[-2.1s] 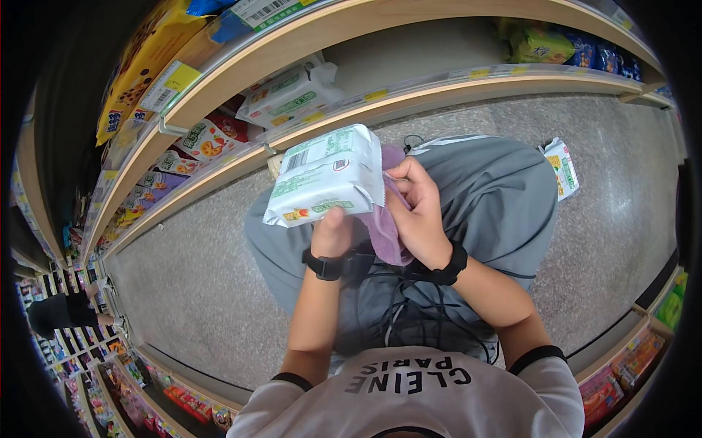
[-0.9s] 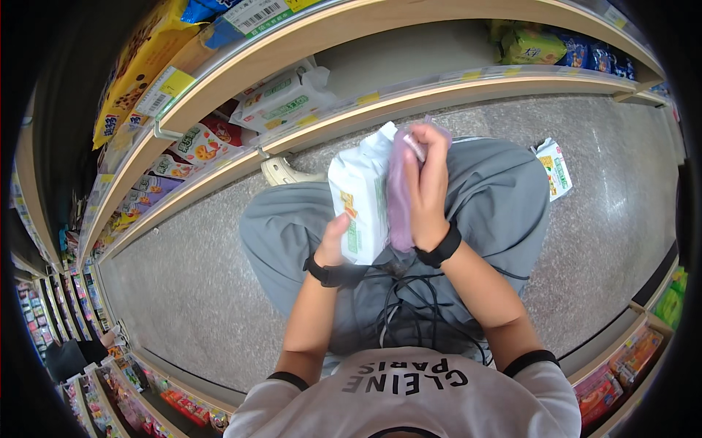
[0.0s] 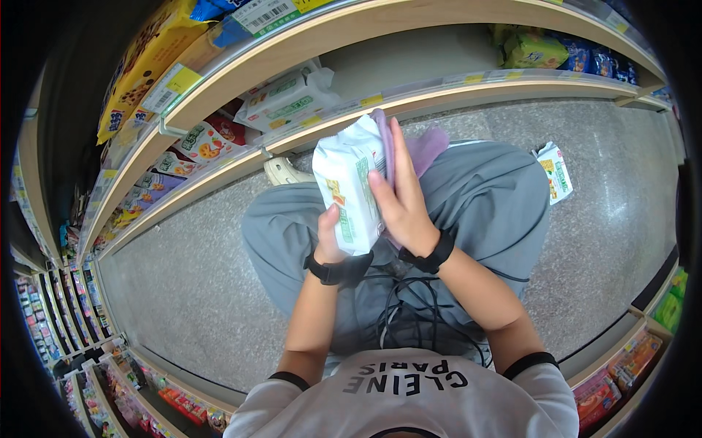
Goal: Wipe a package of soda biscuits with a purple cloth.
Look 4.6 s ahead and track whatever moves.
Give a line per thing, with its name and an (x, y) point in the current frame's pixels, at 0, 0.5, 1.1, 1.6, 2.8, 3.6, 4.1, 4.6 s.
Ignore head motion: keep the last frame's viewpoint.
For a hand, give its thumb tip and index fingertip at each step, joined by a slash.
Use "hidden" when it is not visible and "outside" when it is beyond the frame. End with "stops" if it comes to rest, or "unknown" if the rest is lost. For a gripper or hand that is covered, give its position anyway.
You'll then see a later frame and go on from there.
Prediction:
white and green soda biscuit package: (351, 184) (355, 174) (309, 179) (363, 167) (356, 204) (363, 212) (358, 194) (367, 187)
purple cloth: (408, 153) (404, 173) (376, 155) (400, 160) (387, 159) (381, 151) (403, 167) (381, 144)
left hand: (328, 202)/(356, 170) (326, 185)/(350, 162) (269, 194)/(290, 165) (329, 177)/(337, 156) (342, 205)/(361, 179) (369, 216)/(353, 156) (373, 232)/(329, 147) (378, 199)/(351, 147)
right hand: (374, 176)/(385, 125) (414, 144)/(384, 145) (371, 192)/(353, 161) (420, 149)/(383, 141) (403, 155)/(379, 142) (390, 173)/(373, 171) (440, 127)/(410, 129) (381, 174)/(369, 148)

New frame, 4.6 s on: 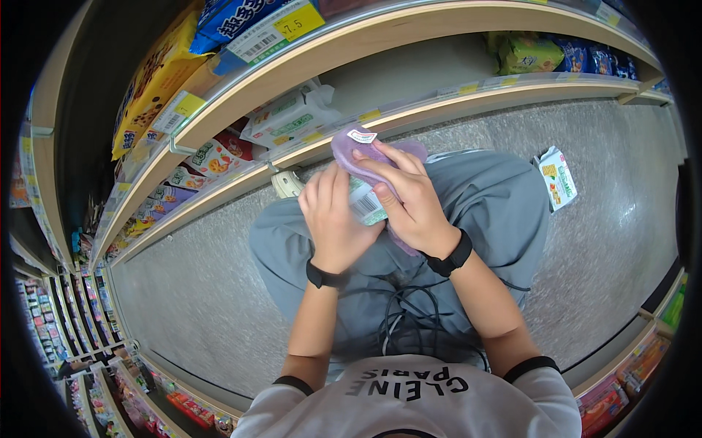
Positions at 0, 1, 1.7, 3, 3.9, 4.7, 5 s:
white and green soda biscuit package: (365, 199) (341, 191) (345, 187) (325, 190) (333, 198) (309, 187) (338, 192)
purple cloth: (375, 159) (355, 160) (390, 150) (367, 173) (367, 174) (369, 168) (386, 164)
left hand: (377, 210)/(349, 162) (365, 196)/(316, 156) (298, 200)/(323, 178) (296, 193)/(313, 174) (337, 206)/(346, 184) (296, 203)/(307, 176) (318, 212)/(330, 179)
right hand: (375, 187)/(365, 162) (369, 190)/(361, 171) (408, 158)/(382, 152) (394, 174)/(366, 166) (379, 184)/(360, 179) (388, 172)/(368, 178) (395, 167)/(372, 173)

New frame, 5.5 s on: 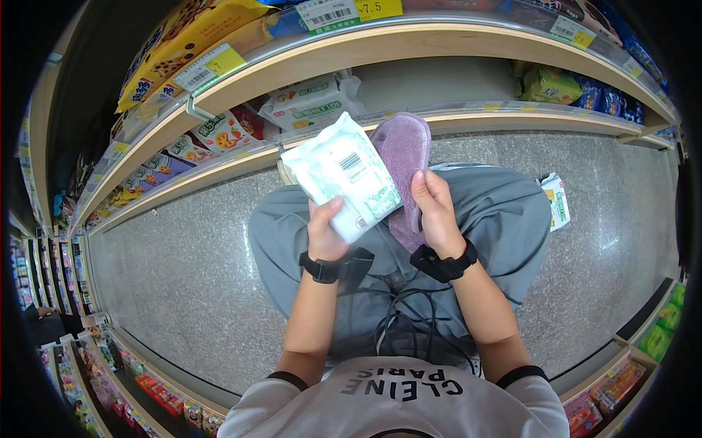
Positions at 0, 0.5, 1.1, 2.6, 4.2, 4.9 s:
white and green soda biscuit package: (341, 177) (383, 208) (334, 179) (364, 164) (392, 164) (391, 90)
purple cloth: (404, 166) (389, 151) (399, 184) (397, 201) stops
left hand: (335, 202)/(335, 169) (377, 253)/(377, 192) (298, 194)/(324, 163) (298, 196)/(342, 157) (382, 169)/(374, 139) (386, 98)/(387, 64)
right hand: (419, 171)/(394, 171) (432, 169)/(402, 180) (420, 163)/(408, 155) (403, 200)/(418, 183) (440, 173)/(444, 143) (452, 97)/(453, 66)

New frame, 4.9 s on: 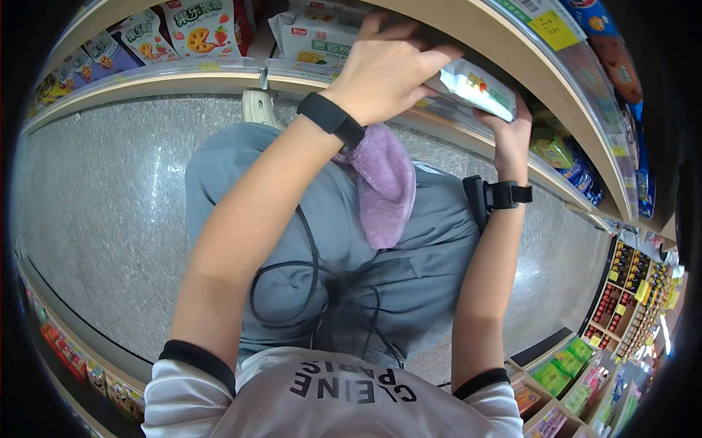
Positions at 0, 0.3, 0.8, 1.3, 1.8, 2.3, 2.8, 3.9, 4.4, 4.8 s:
white and green soda biscuit package: (466, 85) (449, 83) (439, 77) (446, 85) (399, 66) (458, 76) (469, 81) stops
purple cloth: (383, 184) (383, 184) (383, 184) (383, 184) (383, 184) (383, 184) (383, 184) (383, 184) (386, 194) (418, 177)
white and green soda biscuit package: (517, 241) (517, 241) (517, 241) (517, 241) (517, 241) (517, 241) (517, 241) (534, 230) (267, 138) (292, 144)
left hand: (426, 81)/(456, 52) (419, 78)/(446, 48) (422, 75)/(435, 53) (420, 85)/(440, 56) (438, 106)/(455, 69) (426, 113)/(447, 66) (424, 114)/(450, 62) (424, 305)/(447, 155) (196, 166)/(251, 102) (211, 155)/(273, 104)
right hand: (475, 111)/(490, 86) (469, 108)/(483, 84) (470, 102)/(478, 75) (480, 79)/(481, 68) (480, 79)/(479, 71) (496, 132)/(504, 99) (493, 260)/(519, 243) (505, 295)/(570, 226) (386, 173)/(405, 123) (460, 171)/(439, 147)

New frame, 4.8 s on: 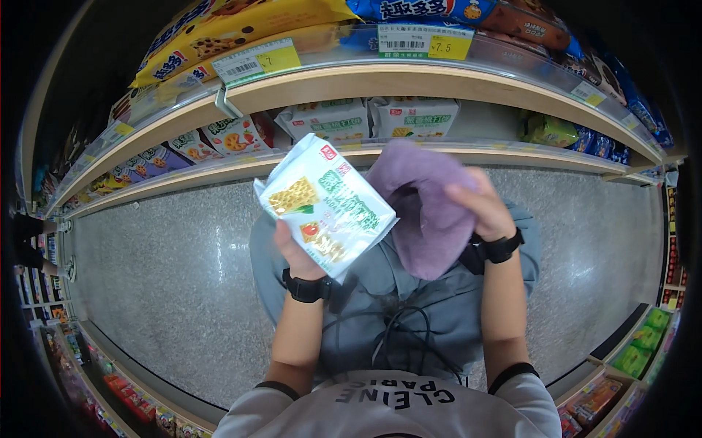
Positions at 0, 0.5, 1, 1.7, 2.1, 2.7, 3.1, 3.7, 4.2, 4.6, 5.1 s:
purple cloth: (426, 206) (525, 173) (427, 194) (427, 197) (417, 212) (432, 215) (439, 210) (436, 217) (415, 226) (412, 222) (423, 213)
white and green soda biscuit package: (326, 206) (346, 209) (346, 209) (377, 224) (366, 225) (380, 209) (365, 198) (382, 219) (361, 202) (375, 216) (388, 220)
left hand: (263, 225)/(301, 180) (305, 229)/(333, 192) (327, 230)/(348, 191) (381, 231)/(378, 184) (370, 223)/(377, 194) (335, 196)/(361, 183) (348, 207)/(350, 185) (363, 224)/(370, 195) (328, 203)/(343, 185) (363, 200)/(363, 176) (377, 225)/(390, 207)
right hand: (449, 191)/(433, 177) (569, 180)/(562, 160) (423, 233)/(412, 216) (398, 226)/(397, 216) (385, 251)/(384, 234) (445, 174)/(428, 171) (470, 165)/(452, 161) (439, 186)/(424, 187) (416, 206)/(401, 202) (424, 195)/(404, 191) (416, 187)/(419, 196)

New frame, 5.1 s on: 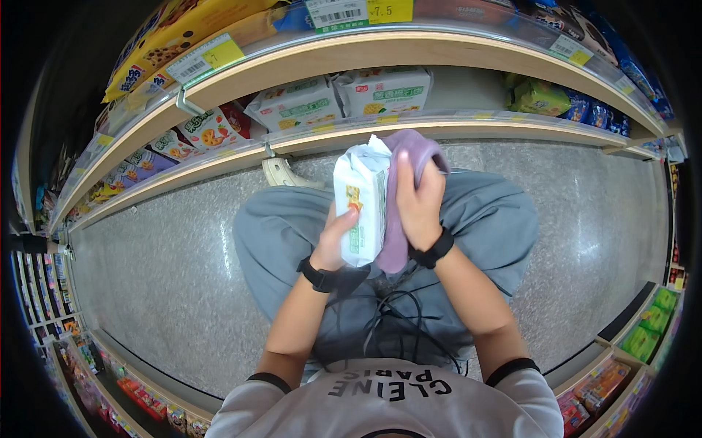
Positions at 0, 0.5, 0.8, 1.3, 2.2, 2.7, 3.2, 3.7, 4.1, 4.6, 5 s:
purple cloth: (401, 192) (396, 176) (401, 179) (399, 201) (407, 201) (404, 184) (403, 197) (388, 191) (399, 183) (417, 174) (400, 182)
white and green soda biscuit package: (362, 201) (350, 206) (350, 203) (349, 195) (355, 182) (349, 170) (358, 171) (351, 182) (343, 177) (347, 167) (357, 175)
left hand: (351, 207)/(367, 187) (345, 207)/(364, 188) (333, 208)/(357, 188) (297, 196)/(335, 171) (324, 205)/(332, 176) (324, 193)/(321, 165) (354, 189)/(339, 161) (362, 199)/(349, 167) (331, 191)/(324, 168) (350, 194)/(319, 165) (368, 202)/(343, 170)
right hand: (389, 165)/(394, 174) (372, 191)/(378, 193) (377, 181)/(382, 181) (399, 153)/(384, 151) (396, 167)/(384, 164) (372, 186)/(389, 135) (401, 170)/(394, 152) (395, 171)/(384, 155) (383, 173)/(391, 139) (451, 150)/(446, 133) (387, 202)/(393, 183)

